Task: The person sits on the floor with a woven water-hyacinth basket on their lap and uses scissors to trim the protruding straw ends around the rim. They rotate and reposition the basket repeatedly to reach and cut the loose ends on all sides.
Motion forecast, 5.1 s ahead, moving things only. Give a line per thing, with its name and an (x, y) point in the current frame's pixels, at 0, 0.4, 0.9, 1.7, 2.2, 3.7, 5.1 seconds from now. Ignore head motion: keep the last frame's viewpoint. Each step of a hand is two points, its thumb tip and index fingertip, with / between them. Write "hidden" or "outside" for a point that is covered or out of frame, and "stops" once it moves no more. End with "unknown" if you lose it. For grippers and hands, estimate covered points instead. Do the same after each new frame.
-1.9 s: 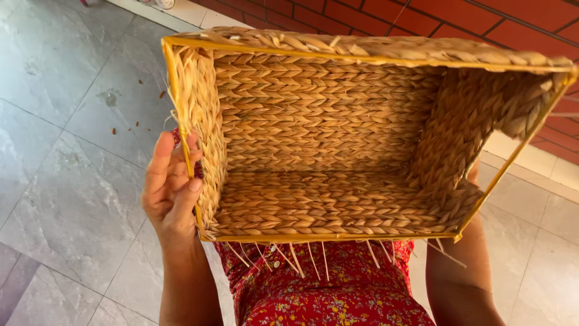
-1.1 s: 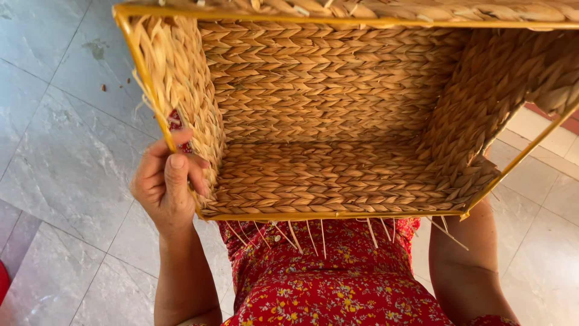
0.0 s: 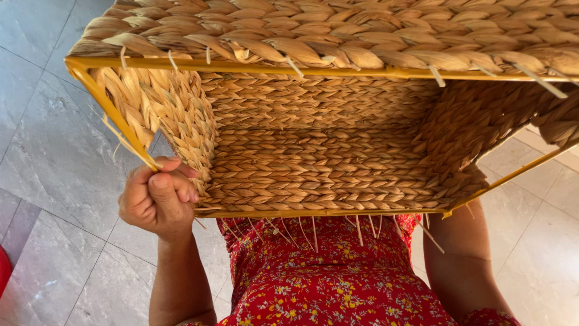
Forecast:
woven water-hyacinth basket: (330, 104) (311, 106) (300, 84) (304, 89) (308, 93) (326, 95) (305, 105)
dark metal scissors: hidden hidden hidden hidden (549, 138) (307, 128) (418, 151)
left hand: (155, 175)/(175, 166) (101, 185)/(130, 174) (90, 187)/(118, 174) (112, 178)/(134, 163) (142, 166)/(162, 157) (197, 149)/(198, 136) (180, 151)/(182, 135)
right hand: (467, 80)/(440, 57) (453, 77)/(430, 56) (405, 76)/(386, 56) (387, 86)/(376, 64) (549, 115)/(547, 99) (318, 146)/(304, 117) (411, 172)/(419, 140)

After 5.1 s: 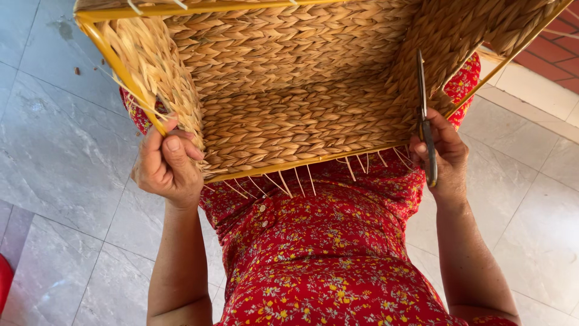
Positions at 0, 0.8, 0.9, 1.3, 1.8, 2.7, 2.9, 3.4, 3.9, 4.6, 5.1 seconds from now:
woven water-hyacinth basket: (303, 77) (301, 78) (299, 77) (299, 76) (297, 76) (299, 79) (299, 78) (297, 78) (294, 78) (280, 83) (271, 92)
dark metal scissors: (424, 122) (385, 128) (378, 136) (369, 141) (349, 136) (326, 122) (326, 122) (321, 120) (329, 130) (399, 115) (389, 123)
left hand: (170, 134)/(171, 117) (164, 130)/(126, 112) (176, 138)/(144, 127) (270, 85)/(281, 80) (263, 104)/(276, 98) (275, 102)/(279, 99) (276, 103)/(280, 100) (276, 102)/(278, 100) (272, 108)/(278, 111) (267, 117)/(265, 115) (272, 120)/(281, 104)
right hand: (417, 145)/(425, 111) (382, 157)/(391, 122) (381, 162)/(385, 125) (378, 167)/(373, 130) (362, 157)/(348, 122) (339, 142)/(323, 115) (340, 142)/(323, 114) (335, 138)/(318, 111) (345, 148)/(331, 119) (389, 136)/(405, 103) (379, 147)/(397, 114)

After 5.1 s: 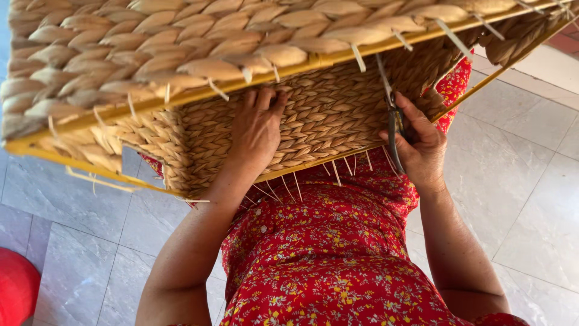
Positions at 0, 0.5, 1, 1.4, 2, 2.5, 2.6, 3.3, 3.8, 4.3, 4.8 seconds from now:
woven water-hyacinth basket: (267, 86) (261, 80) (260, 79) (267, 81) (266, 74) (266, 73) (265, 71) (253, 59) (252, 71) (258, 70) (261, 66)
dark metal scissors: (392, 109) (389, 103) (376, 120) (374, 133) (357, 129) (361, 129) (368, 131) (376, 122) (374, 135) (379, 133) (380, 134)
left hand: (271, 115)/(279, 97) (268, 112)/(281, 90) (295, 107)/(317, 88) (302, 109)/(325, 96) (301, 108)/(322, 96) (303, 108)/(321, 95) (305, 108)/(320, 95) (321, 70)/(332, 67) (351, 65)/(349, 71) (363, 66)/(361, 60) (354, 73)/(355, 76)
right hand: (382, 135)/(400, 98) (379, 132)/(398, 95) (379, 147)/(383, 112) (384, 157)/(378, 122) (368, 154)/(359, 116) (370, 162)/(367, 118) (373, 163)/(372, 118) (382, 154)/(387, 116) (381, 168)/(386, 129) (384, 164)/(390, 126) (385, 164)/(389, 126)

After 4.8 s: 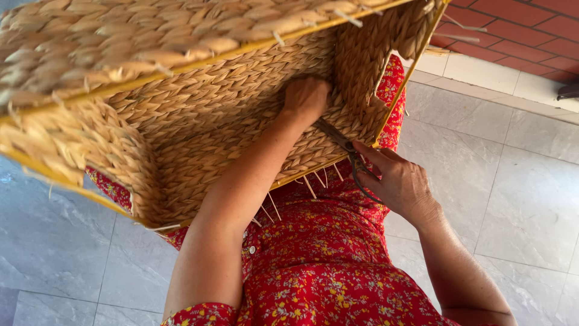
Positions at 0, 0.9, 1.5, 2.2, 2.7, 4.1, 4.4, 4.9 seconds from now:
woven water-hyacinth basket: (231, 100) (236, 59) (224, 40) (246, 74) (243, 75) (226, 74) stops
dark metal scissors: (350, 149) (358, 119) (387, 105) (404, 72) (389, 80) (429, 47) (420, 47) (415, 49)
left hand: (319, 97)/(321, 99) (291, 148)/(281, 129) (254, 130)/(260, 112) (226, 76)/(233, 63) (154, 24)/outside (364, 18)/(347, 19) (367, 18)/(348, 16) (366, 13)/(350, 13)
right hand: (360, 177)/(357, 141) (362, 143)/(364, 112) (387, 119)/(379, 103) (394, 96)/(387, 78) (387, 102)/(382, 87) (435, 102)/(431, 37) (427, 103)/(423, 39) (428, 82)/(415, 38)

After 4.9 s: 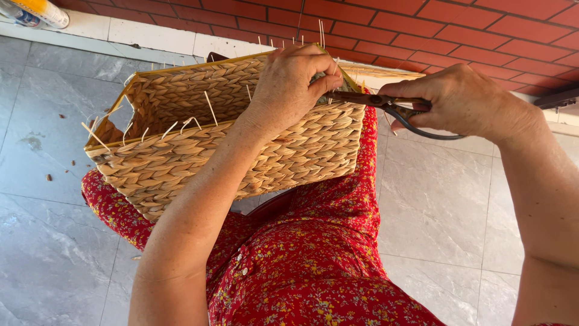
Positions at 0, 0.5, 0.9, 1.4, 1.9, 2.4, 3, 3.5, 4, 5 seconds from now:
dark metal scissors: (385, 102) (373, 103) (358, 103) (360, 104) (353, 100) (328, 100) (327, 98) (323, 103) (322, 103) (324, 85)
left hand: (340, 80)/(328, 81) (263, 24)/(262, 21) (300, 98)/(299, 81) (316, 86)/(309, 86) (275, 83)/(252, 88) (280, 82)/(274, 76) (280, 84)/(277, 81) (282, 85)/(279, 82) (276, 74)/(272, 73) (210, 57)/(199, 24)
right hand: (398, 128)/(383, 94) (381, 144)/(373, 92) (368, 138)/(349, 94) (377, 124)/(353, 94) (364, 144)/(352, 92) (335, 141)/(326, 92) (341, 138)/(327, 91) (340, 130)/(318, 95) (353, 123)/(318, 96) (333, 128)/(318, 79)

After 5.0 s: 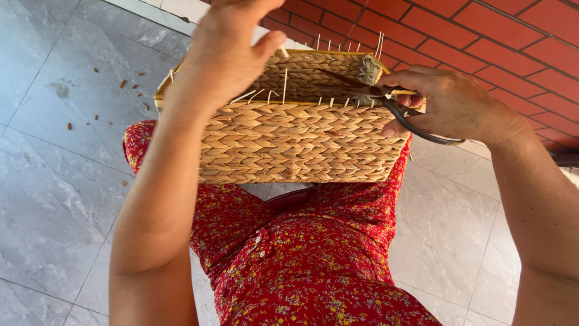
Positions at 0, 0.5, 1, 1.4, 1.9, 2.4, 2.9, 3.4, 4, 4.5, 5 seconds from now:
woven water-hyacinth basket: (289, 116) (289, 116) (281, 117) (274, 122) (280, 121) (283, 120) (284, 119) (284, 119) (284, 119) (278, 122) (279, 121)
dark metal scissors: (380, 93) (335, 100) (324, 99) (327, 100) (288, 95) (287, 95) (289, 96) (287, 92) (255, 94) (239, 92) (231, 92)
left hand: (285, 41)/(284, 8) (284, 96)/(286, 77) (285, 79)/(283, 73) (263, 95)/(256, 53) (253, 78)/(250, 75) (253, 73)/(249, 73) (239, 55)/(236, 57) (163, 35)/(149, 42) (220, 78)/(204, 68) (199, 69)/(191, 64) (193, 65)/(186, 61)
right hand: (380, 136)/(374, 87) (340, 143)/(335, 91) (334, 134)/(320, 92) (335, 142)/(327, 91) (301, 135)/(290, 86) (301, 135)/(288, 86) (315, 118)/(288, 88) (297, 134)/(287, 83) (267, 132)/(252, 84) (255, 131)/(242, 83) (247, 125)/(228, 83)

